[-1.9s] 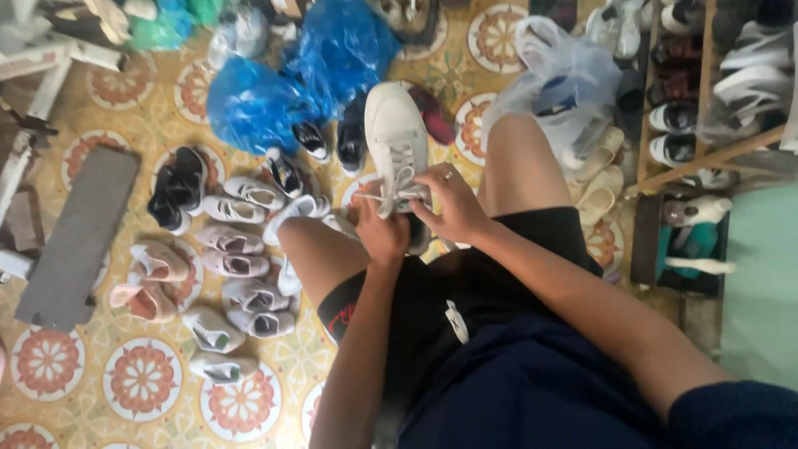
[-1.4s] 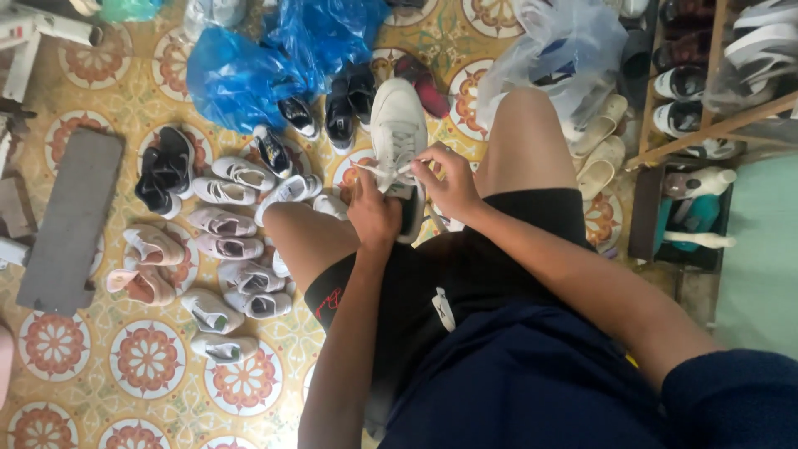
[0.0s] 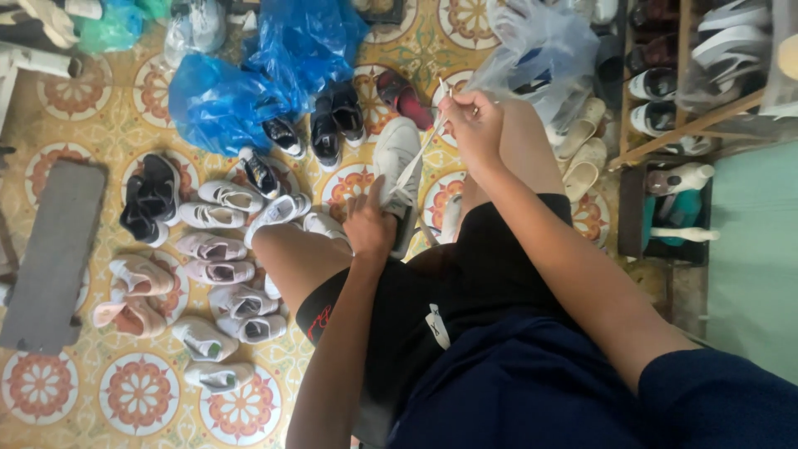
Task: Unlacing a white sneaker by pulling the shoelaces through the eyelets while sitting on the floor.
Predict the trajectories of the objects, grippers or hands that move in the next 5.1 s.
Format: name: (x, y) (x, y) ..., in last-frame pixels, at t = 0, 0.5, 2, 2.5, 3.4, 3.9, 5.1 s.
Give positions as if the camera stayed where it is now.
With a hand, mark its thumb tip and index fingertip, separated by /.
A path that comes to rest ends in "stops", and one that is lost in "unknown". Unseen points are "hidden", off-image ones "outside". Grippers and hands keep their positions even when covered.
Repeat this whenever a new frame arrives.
white lace-up sneaker with green insole: (398, 178) (388, 174) (405, 175) (408, 186) (412, 179) (413, 190) (421, 204)
left hand: (380, 213)/(382, 177) (376, 207)/(362, 176) (392, 207)/(385, 176) (395, 206)/(385, 182) (381, 199)/(368, 174) (385, 206)/(372, 182) (406, 215)/(404, 193)
right hand: (444, 99)/(453, 101) (393, 209)/(395, 193) (411, 148)/(413, 150) (389, 157)/(394, 150) (419, 207)/(432, 208) (423, 207)/(434, 211) (419, 189)/(417, 199)

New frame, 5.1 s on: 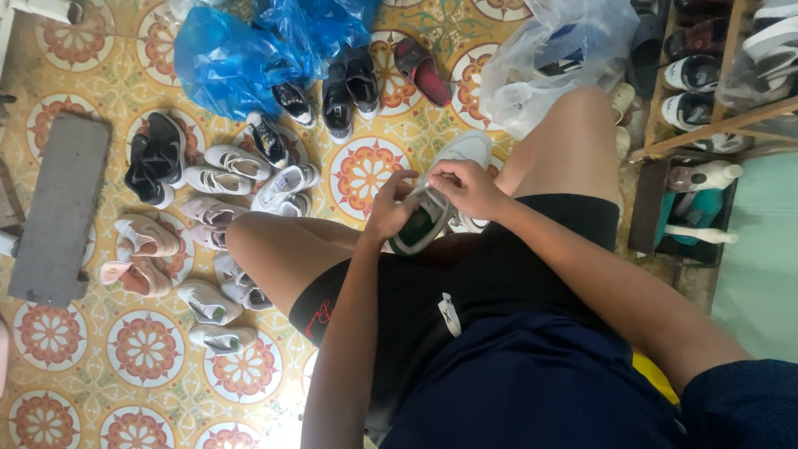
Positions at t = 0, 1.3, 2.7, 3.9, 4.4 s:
white lace-up sneaker with green insole: (434, 191) (436, 160) (406, 150) (407, 151) (394, 157)
left hand: (417, 201)/(417, 177) (411, 184)/(405, 177) (382, 166)/(377, 173) (405, 181)/(411, 169) (422, 173)/(413, 173)
right hand: (434, 176)/(431, 186) (437, 191)/(447, 196) (517, 130)/(538, 106) (434, 167)/(447, 170) (426, 175)/(436, 172)

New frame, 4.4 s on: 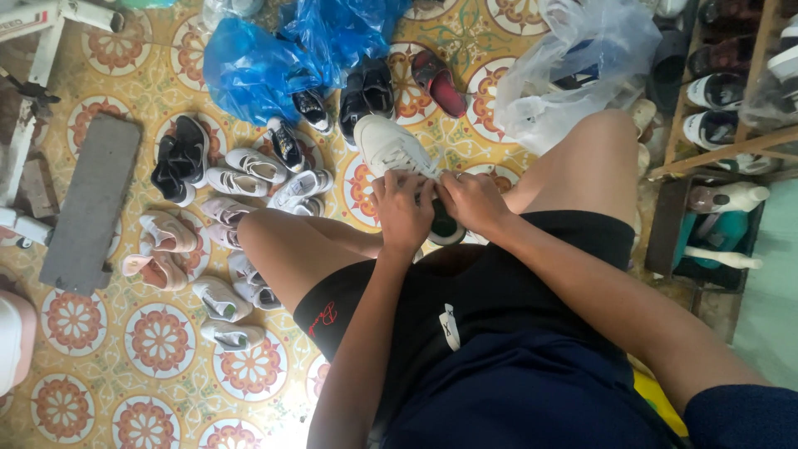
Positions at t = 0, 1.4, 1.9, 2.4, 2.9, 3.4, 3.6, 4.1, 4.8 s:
white lace-up sneaker with green insole: (407, 168) (413, 175) (416, 175) (440, 162) (439, 149) (411, 171) (411, 171) (421, 179) (406, 166)
left hand: (433, 185)/(425, 184) (442, 195)/(437, 188) (440, 187)/(436, 188) (411, 238)/(407, 242) (399, 212)/(404, 202) (430, 179)/(426, 178) (429, 177)/(427, 177) (425, 184)/(425, 184) (419, 184)/(412, 183)
right hand: (438, 187)/(448, 184) (446, 187)/(458, 185) (450, 184)/(462, 186) (473, 163)/(485, 172) (473, 155)/(486, 170) (449, 182)/(453, 179) (448, 180)/(452, 180) (450, 172)/(463, 183) (439, 169)/(443, 168)

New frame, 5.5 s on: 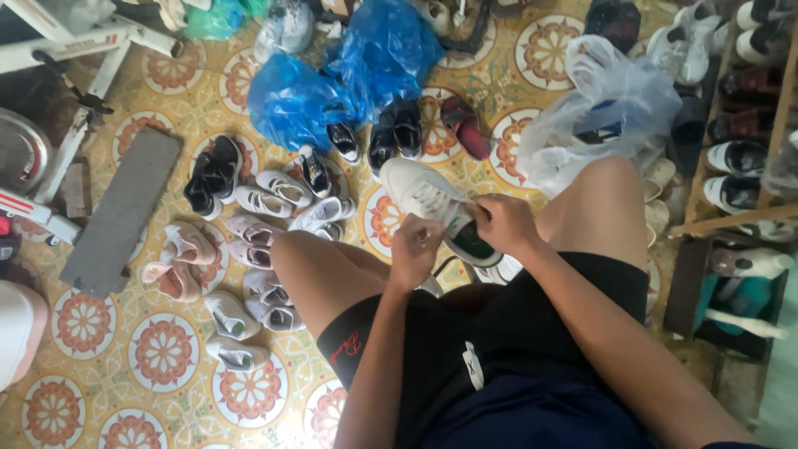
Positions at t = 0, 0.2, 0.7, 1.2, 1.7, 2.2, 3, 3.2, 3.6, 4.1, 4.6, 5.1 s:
white lace-up sneaker with green insole: (435, 208) (439, 212) (448, 204) (435, 211) (445, 223) (466, 197) (420, 203) (420, 200) (417, 204) (432, 216) (430, 220) (427, 222)
left hand: (445, 231)/(445, 232) (429, 238)/(429, 240) (416, 258)/(415, 265) (459, 224)/(448, 219) (454, 241)/(448, 240) (374, 237)/(326, 238) (423, 245)/(406, 229) (414, 240)/(404, 225) (415, 240)/(406, 224) (430, 237)/(419, 235) (414, 239)/(409, 239) (419, 243)/(414, 240)
right hand: (470, 207)/(480, 213) (475, 205)/(482, 209) (486, 196)/(499, 208) (469, 219)/(478, 225) (474, 220)/(490, 234) (496, 203)/(511, 220) (444, 220)/(459, 230) (448, 217)/(460, 228) (434, 218)/(437, 206) (433, 224)/(440, 234) (473, 199)/(477, 200) (428, 231)/(431, 228)

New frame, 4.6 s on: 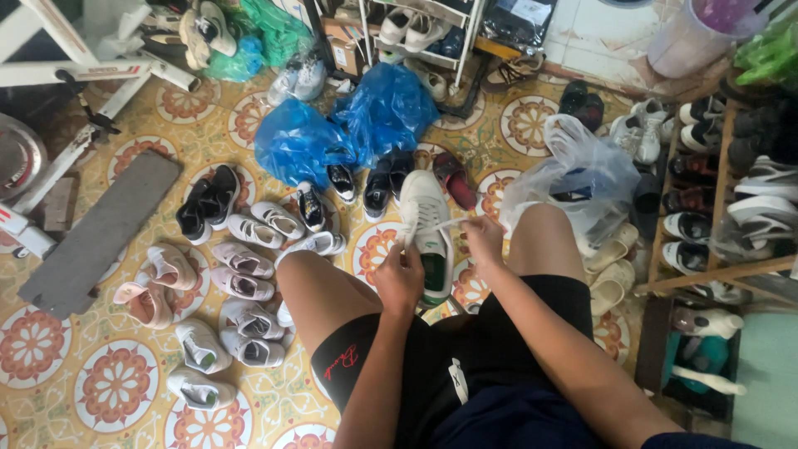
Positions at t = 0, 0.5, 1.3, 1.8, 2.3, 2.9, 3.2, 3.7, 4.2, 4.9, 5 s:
white lace-up sneaker with green insole: (426, 232) (423, 235) (420, 239) (417, 236) (424, 241) (421, 239) (418, 241) (415, 231) (408, 240) (406, 242) (402, 250)
left hand: (411, 248)/(407, 248) (414, 253)/(410, 251) (403, 250)/(401, 246) (402, 251)/(399, 246) (409, 253)/(407, 252) (402, 248)/(401, 243) (407, 247)/(404, 239) (433, 244)/(426, 246) (413, 244)/(413, 247) (418, 252)/(410, 251) (418, 252)/(413, 254)
right hand: (461, 224)/(464, 225) (423, 243)/(426, 239) (490, 217)/(497, 224) (458, 226)/(457, 217) (430, 241)/(433, 246) (447, 237)/(454, 239) (431, 239)/(450, 248) (432, 237)/(448, 244) (429, 243)/(442, 253) stops

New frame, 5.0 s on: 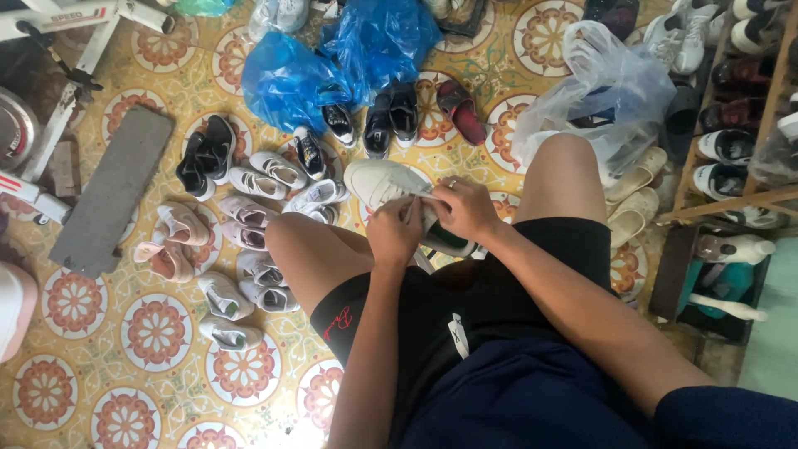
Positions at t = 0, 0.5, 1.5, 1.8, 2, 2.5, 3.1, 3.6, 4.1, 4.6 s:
white lace-up sneaker with green insole: (401, 200) (407, 189) (400, 203) (415, 201) (432, 186) (428, 181) (408, 196) (415, 193) (438, 157) (431, 178)
left hand: (419, 201)/(415, 203) (399, 206)/(400, 218) (420, 212)/(421, 218) (433, 228)/(433, 233) (440, 249)/(439, 254) (427, 228)/(419, 220) (420, 201)/(417, 200) (423, 213)/(420, 217) (384, 206)/(387, 200) (321, 155)/(281, 164)
right hand: (427, 194)/(440, 203) (439, 179)/(451, 184) (424, 195)/(436, 200) (445, 184)/(453, 186) (456, 175)/(466, 179) (449, 176)/(460, 179) (427, 191)/(441, 193) (436, 179)/(452, 188) (459, 156)/(473, 164) (451, 173)/(464, 179)

